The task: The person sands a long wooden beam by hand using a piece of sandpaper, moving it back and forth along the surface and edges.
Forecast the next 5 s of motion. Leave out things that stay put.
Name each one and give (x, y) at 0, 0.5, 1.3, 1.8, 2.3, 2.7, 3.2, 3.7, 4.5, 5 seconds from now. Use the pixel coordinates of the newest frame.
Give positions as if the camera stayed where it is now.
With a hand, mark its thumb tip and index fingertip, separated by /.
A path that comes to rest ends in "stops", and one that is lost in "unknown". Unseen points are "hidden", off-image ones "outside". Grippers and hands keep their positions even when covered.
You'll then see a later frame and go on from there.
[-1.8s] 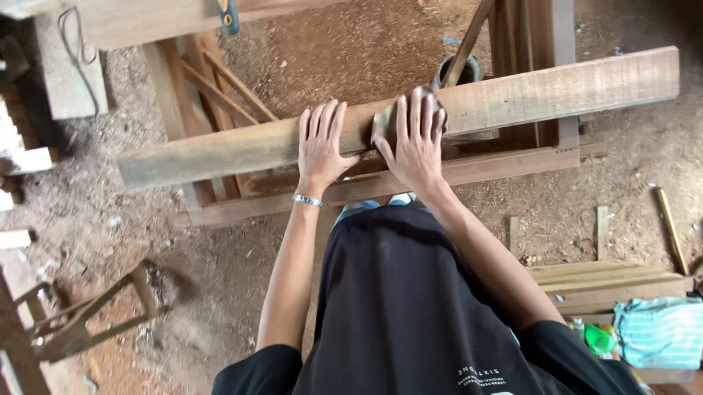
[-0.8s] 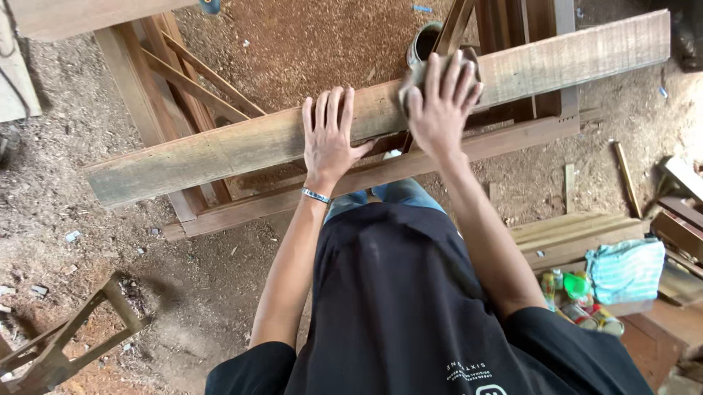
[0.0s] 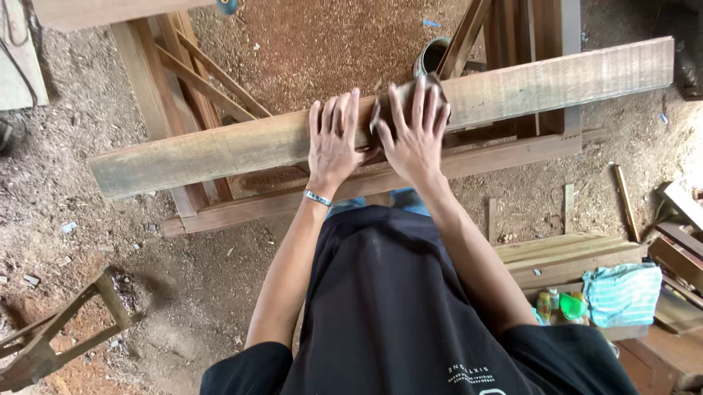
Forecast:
folded piece of sandpaper: (410, 109) (424, 97) (452, 113) (429, 107) (433, 97) (505, 81) (535, 93) (526, 99) (499, 78) (534, 74)
left hand: (377, 149)/(353, 89) (381, 150)/(360, 89) (380, 151)/(359, 91) (378, 149)/(361, 90) (383, 147)/(363, 91) (395, 152)/(366, 93) stops
right hand: (383, 120)/(396, 85) (393, 111)/(397, 76) (423, 138)/(449, 88) (398, 128)/(424, 80) (400, 109)/(437, 66) (479, 76)/(519, 55) (512, 86)/(548, 64) (513, 97)/(540, 71) (478, 78)/(501, 60) (508, 67)/(548, 45)

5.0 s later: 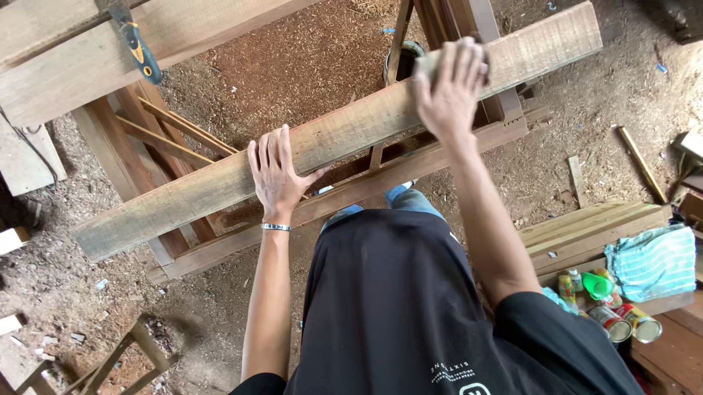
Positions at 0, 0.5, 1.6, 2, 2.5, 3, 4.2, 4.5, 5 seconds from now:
folded piece of sandpaper: (451, 68) (495, 69) (475, 85) (500, 60) (533, 56) (454, 88) (472, 60) (543, 20) (539, 34)
left hand: (331, 172)/(283, 124) (331, 171)/(280, 124) (319, 161)/(275, 130) (345, 177)/(297, 136) (351, 171)/(301, 132) (355, 177)/(307, 135) (420, 127)/(373, 75) (432, 125)/(388, 75) (435, 121)/(390, 76)
right hand: (422, 67)/(457, 36) (472, 77)/(494, 44) (456, 110)/(462, 72) (476, 66)/(498, 38) (503, 74)/(525, 31) (435, 113)/(444, 72) (447, 79)/(472, 36) (516, 30)/outside (504, 65)/(566, 11)

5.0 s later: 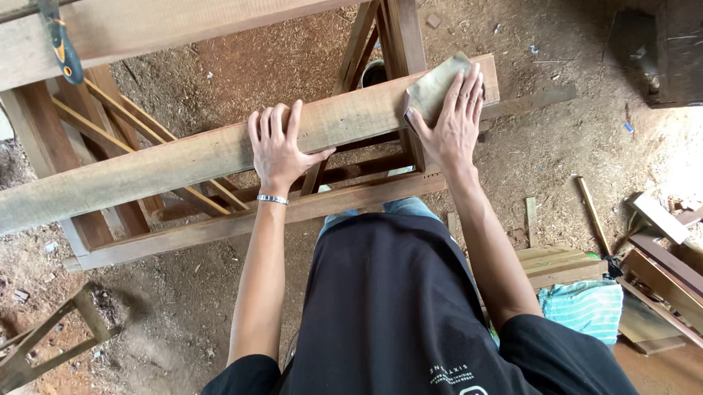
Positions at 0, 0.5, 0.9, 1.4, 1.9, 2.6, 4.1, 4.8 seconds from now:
folded piece of sandpaper: (443, 89) (426, 97) (416, 78) (419, 89) (380, 107) (405, 102) (378, 97) (357, 99)
left hand: (337, 154)/(294, 104) (338, 151)/(297, 100) (335, 154)/(292, 102) (332, 156)/(289, 102) (326, 160)/(284, 105) (329, 158)/(284, 106) (321, 163)/(277, 111) (297, 174)/(264, 134)
right hand: (411, 112)/(467, 73) (400, 118)/(441, 77) (397, 86)/(427, 60) (397, 92)/(423, 56) (378, 128)/(384, 100) (392, 121)/(405, 89) (349, 118)/(374, 81) (333, 121)/(356, 81)

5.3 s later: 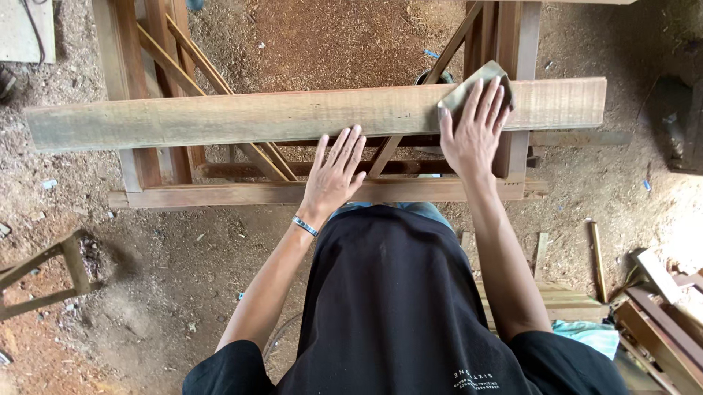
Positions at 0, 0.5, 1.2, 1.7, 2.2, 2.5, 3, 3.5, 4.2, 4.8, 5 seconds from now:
folded piece of sandpaper: (476, 95) (420, 116) (381, 119) (343, 118) (376, 104) (395, 119) (362, 114) (411, 95) (466, 91) (504, 119) (507, 132)
left hand: (365, 173)/(363, 134) (320, 158)/(311, 122) (304, 155)/(298, 123) (310, 156)/(300, 119) (308, 152)/(300, 119) (310, 154)/(298, 116) (303, 151)/(291, 115) (347, 111)/(336, 83) (388, 89)/(380, 83) stops
right hand: (446, 110)/(485, 81) (395, 140)/(422, 104) (364, 144)/(382, 107) (325, 148)/(333, 105) (353, 127)/(374, 92) (380, 149)/(394, 111) (340, 142)/(353, 102) (381, 109)/(403, 78) (436, 105)/(460, 77) (467, 141)/(523, 104) (469, 153)/(531, 118)

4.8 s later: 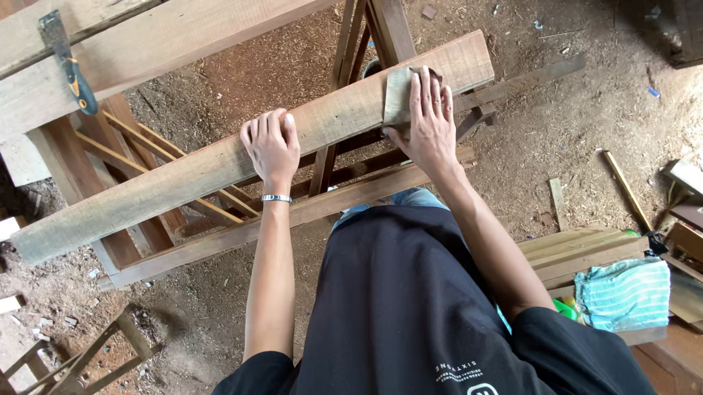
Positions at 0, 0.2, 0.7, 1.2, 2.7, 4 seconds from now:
folded piece of sandpaper: (411, 97) (423, 107) (413, 115) (404, 112) (437, 110) (386, 112)
right hand: (387, 131)/(421, 76) (398, 140)/(437, 85) (391, 140)/(426, 87) (406, 134)/(406, 88) (437, 116)/(434, 82) (387, 117)/(368, 87)

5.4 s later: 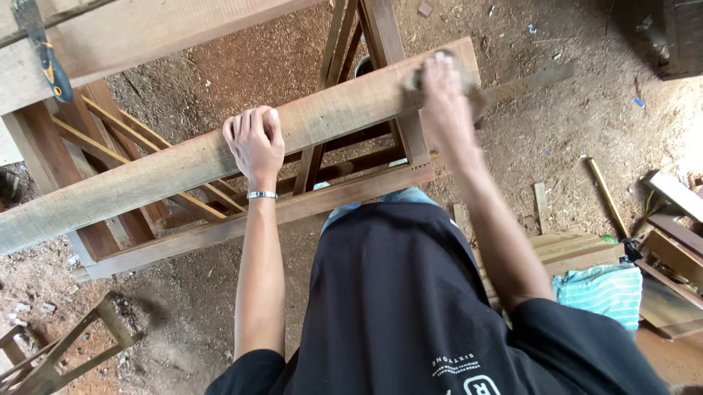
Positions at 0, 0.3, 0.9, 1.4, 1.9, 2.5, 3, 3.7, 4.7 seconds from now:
folded piece of sandpaper: (443, 88) (437, 107) (443, 89) (441, 106) (442, 109) (473, 94) (475, 96) (472, 83) (476, 85)
left hand: (270, 110)/(269, 112) (271, 110)/(270, 111) (271, 110)/(271, 111) (269, 110)/(272, 110) (270, 107)/(272, 108) (265, 107)/(267, 107) (263, 109)/(267, 110) (259, 113)/(265, 117) (255, 110)/(263, 109)
right hand: (445, 94)/(433, 60) (442, 110)/(427, 92) (434, 97)/(428, 61) (429, 125)/(428, 80) (431, 112)/(426, 72) (457, 96)/(464, 58) (459, 98)/(465, 61) (465, 87)/(461, 46) (463, 96)/(466, 52)

